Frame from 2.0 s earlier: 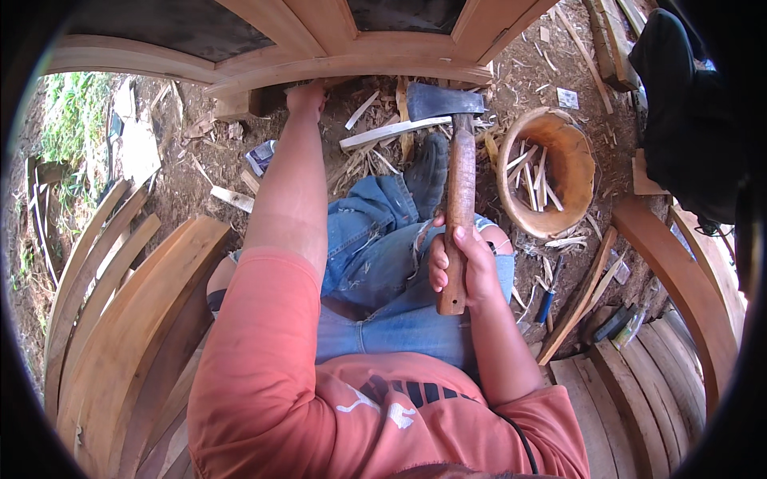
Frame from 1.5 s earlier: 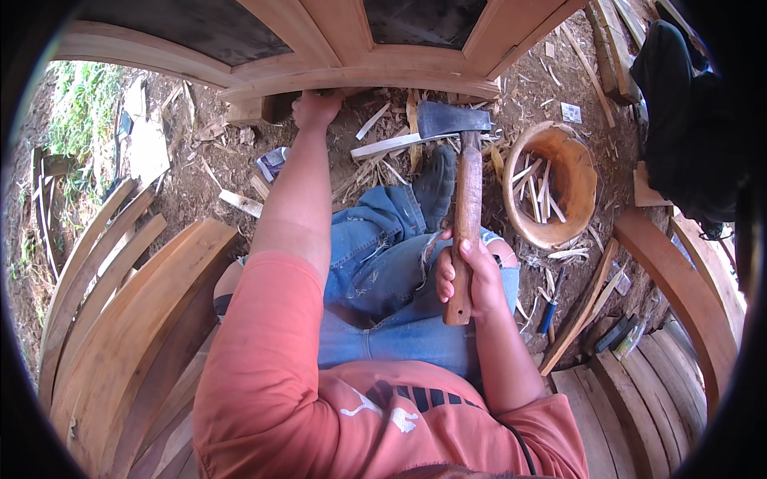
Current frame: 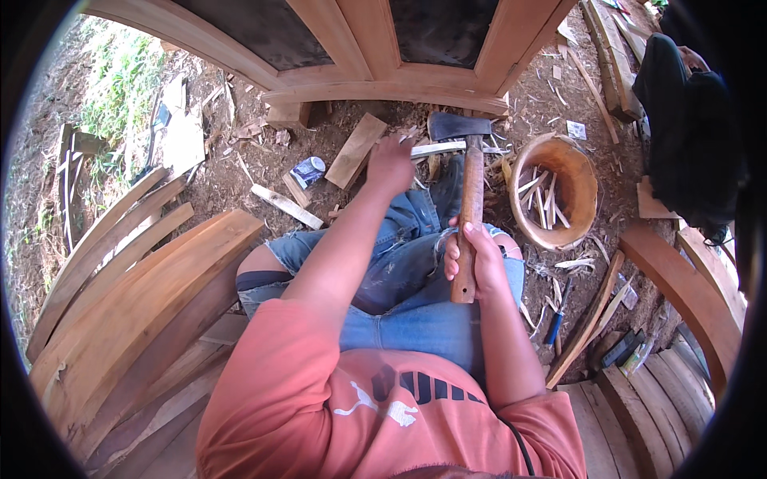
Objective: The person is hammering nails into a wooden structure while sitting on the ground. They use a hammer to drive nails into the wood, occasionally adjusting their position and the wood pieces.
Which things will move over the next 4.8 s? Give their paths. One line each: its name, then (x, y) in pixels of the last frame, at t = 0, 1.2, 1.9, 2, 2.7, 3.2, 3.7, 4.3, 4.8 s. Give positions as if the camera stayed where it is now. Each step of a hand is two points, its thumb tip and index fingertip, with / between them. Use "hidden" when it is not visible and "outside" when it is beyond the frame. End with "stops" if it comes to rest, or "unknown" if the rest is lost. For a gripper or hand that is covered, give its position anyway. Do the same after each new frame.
hatchet with wooden handle: (472, 198) (469, 196) (451, 200) (432, 195) (364, 178) (365, 178) (365, 177) (366, 179) (371, 178)
thin pale wood strip: (429, 148) (405, 142) (333, 154) (339, 151) (344, 150) stops
left hand: (408, 157)/(406, 146) (390, 165)/(386, 153) (348, 160)/(341, 151) (351, 161)/(345, 151) (355, 159)/(350, 152) stops
right hand: (467, 223)/(453, 224) (462, 221)/(448, 223) (442, 235)/(443, 234) (427, 241)/(431, 241) (377, 238)/(395, 230) stops

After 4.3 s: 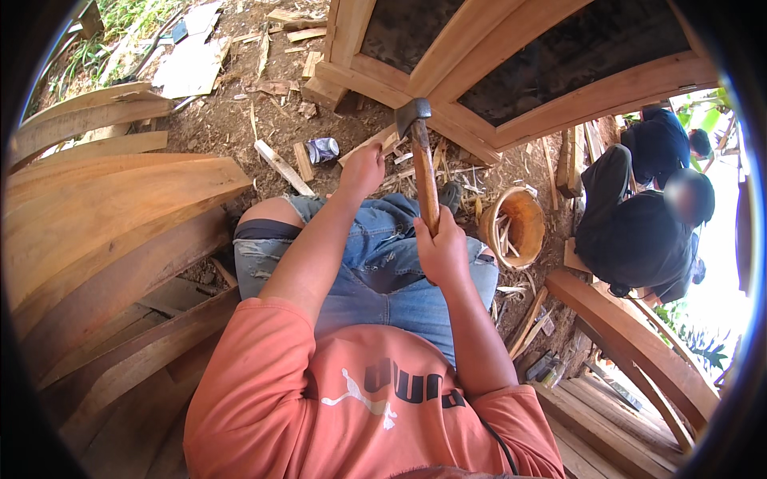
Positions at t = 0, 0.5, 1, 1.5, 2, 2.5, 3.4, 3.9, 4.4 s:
hatchet with wooden handle: (424, 169) (424, 171) (438, 164) (429, 166) (430, 163) (455, 192) (429, 159) stops
thin pale wood strip: (387, 143) (386, 143) (393, 131) (390, 140) (389, 141) (348, 112) (387, 140) stops
left hand: (382, 156)/(380, 149) (383, 156)/(379, 147) (391, 140)/(384, 133) (390, 145)/(383, 140) (385, 145)/(377, 139) (359, 128)/(351, 125) (384, 153)/(377, 145) stops
right hand: (419, 220)/(429, 217) (417, 221)/(427, 217) (427, 217)/(439, 202) (426, 209)/(436, 199) (427, 210)/(438, 204) (442, 239)/(452, 230) (429, 209)/(439, 201) stops

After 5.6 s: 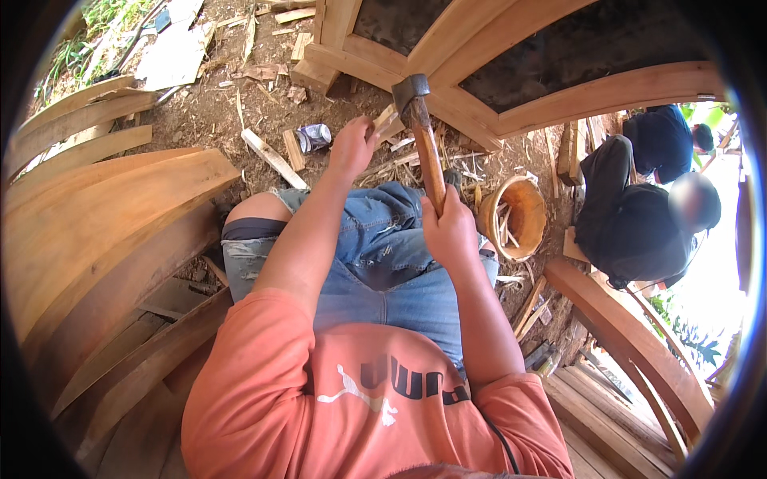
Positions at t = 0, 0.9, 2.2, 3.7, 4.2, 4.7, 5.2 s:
hatchet with wooden handle: (428, 150) (436, 145) (424, 173) (482, 216) (477, 218) (476, 215) (463, 200)
thin pale wood strip: (381, 122) (388, 116) (422, 136) (403, 123) (372, 137) (372, 128) (369, 140)
left hand: (378, 133)/(371, 126) (385, 130)/(377, 122) (309, 171)/(303, 168) (376, 115)/(372, 110) (332, 111)/(335, 116) (351, 127)/(342, 113) (358, 147)/(351, 134)
right hand: (427, 201)/(439, 199) (428, 204)/(439, 200) (424, 222)/(434, 222) (477, 226)/(463, 222) (472, 224)/(461, 221) (471, 222)/(459, 220) (443, 225)/(443, 217)

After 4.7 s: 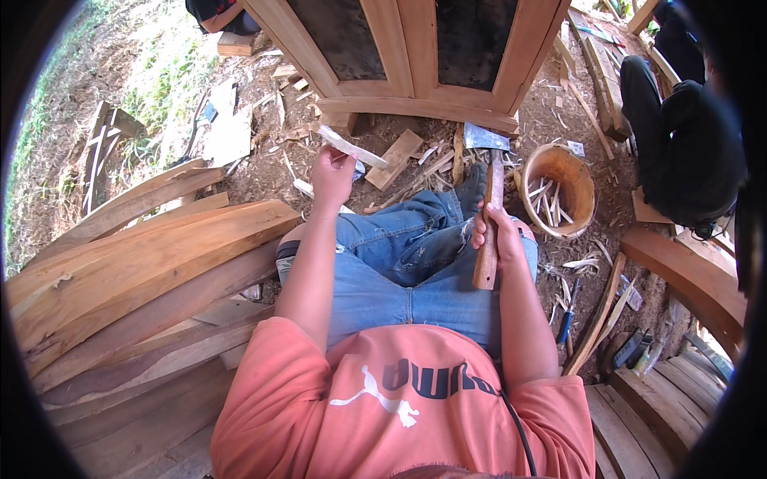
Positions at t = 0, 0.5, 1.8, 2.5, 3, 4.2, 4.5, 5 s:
hatchet with wooden handle: (494, 195) (456, 181) (408, 166) (407, 162) (407, 168) (408, 167) (408, 167) (416, 166)
thin pale wood strip: (352, 148) (376, 159) (379, 155) (381, 154) (383, 159) (381, 156) (382, 154) (383, 149)
left hand: (355, 154)/(346, 145) (380, 168)/(372, 160) (390, 161)/(381, 157) (391, 163)/(383, 158) (393, 166)/(384, 162) (393, 164)/(383, 157) (387, 161)/(382, 154) (389, 156)/(387, 150)
right hand: (489, 203)/(480, 205) (442, 210)/(446, 203) (398, 182)/(415, 181) (399, 178)/(413, 178) (398, 183)/(416, 183) (400, 183)/(416, 178) (400, 183)/(416, 179) (407, 181)/(422, 174)

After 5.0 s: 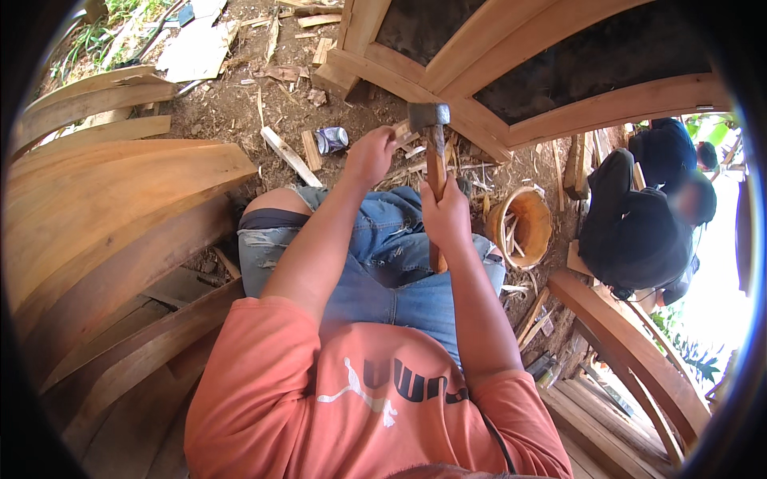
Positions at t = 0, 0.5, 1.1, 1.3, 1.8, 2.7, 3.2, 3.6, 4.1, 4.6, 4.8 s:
hatchet with wooden handle: (437, 172) (440, 169) (433, 170) (448, 164) (453, 163) (447, 167) (454, 169) (441, 169) (441, 164) (416, 174) (420, 186)
thin pale wood strip: (401, 138) (404, 137) (400, 137) (404, 125) (408, 122) (404, 126) (408, 132) (400, 138) (390, 140) (374, 146) (366, 140)
left hand: (395, 144)/(394, 136) (395, 143)/(394, 135) (392, 143)/(389, 135) (401, 138)/(397, 129) (400, 138)/(395, 130) (401, 136)/(395, 130) (402, 144)/(397, 135) (394, 147)/(389, 134) (326, 180)/(318, 161) (380, 151)/(374, 127) (368, 142)/(360, 132)
right hand: (426, 184)/(437, 180) (430, 180)/(440, 181) (422, 182)/(434, 181) (428, 183)/(437, 181) (433, 177)/(440, 179) (432, 179)/(441, 180) (439, 182)/(444, 185) (429, 179)/(437, 185) (429, 173)/(438, 174) (399, 180)/(406, 187) (410, 207)/(419, 208)

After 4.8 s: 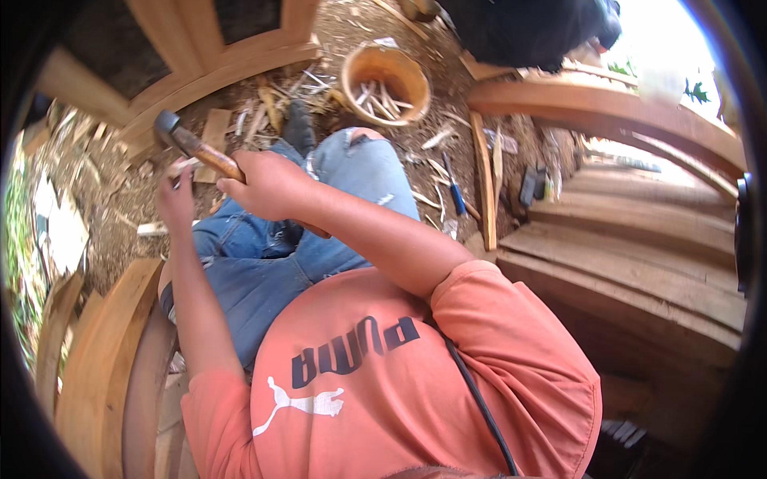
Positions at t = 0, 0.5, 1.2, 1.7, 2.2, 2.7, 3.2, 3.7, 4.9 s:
hatchet with wooden handle: (222, 164) (382, 217) (384, 210) stops
thin pale wood strip: (181, 169) (182, 164) (183, 158) (202, 162) (189, 160) (192, 156) stops
blue-handled chisel: (454, 189) (454, 189) (449, 188) (497, 115) (165, 133) (162, 136) (163, 135) (166, 126) (166, 129)
left hand: (187, 165)/(180, 164) (171, 164)/(163, 170) (171, 159)/(165, 162) (198, 162)/(191, 162) (200, 159)/(190, 157) (201, 154)/(192, 151) stops
right hand: (228, 188)/(244, 177) (381, 234)/(392, 215) (454, 205)/(463, 204) (489, 112)/(492, 103) (168, 122)/(169, 112) (168, 124)/(164, 113) (170, 123)/(166, 113) (173, 104)/(170, 96) (176, 110)/(170, 98)

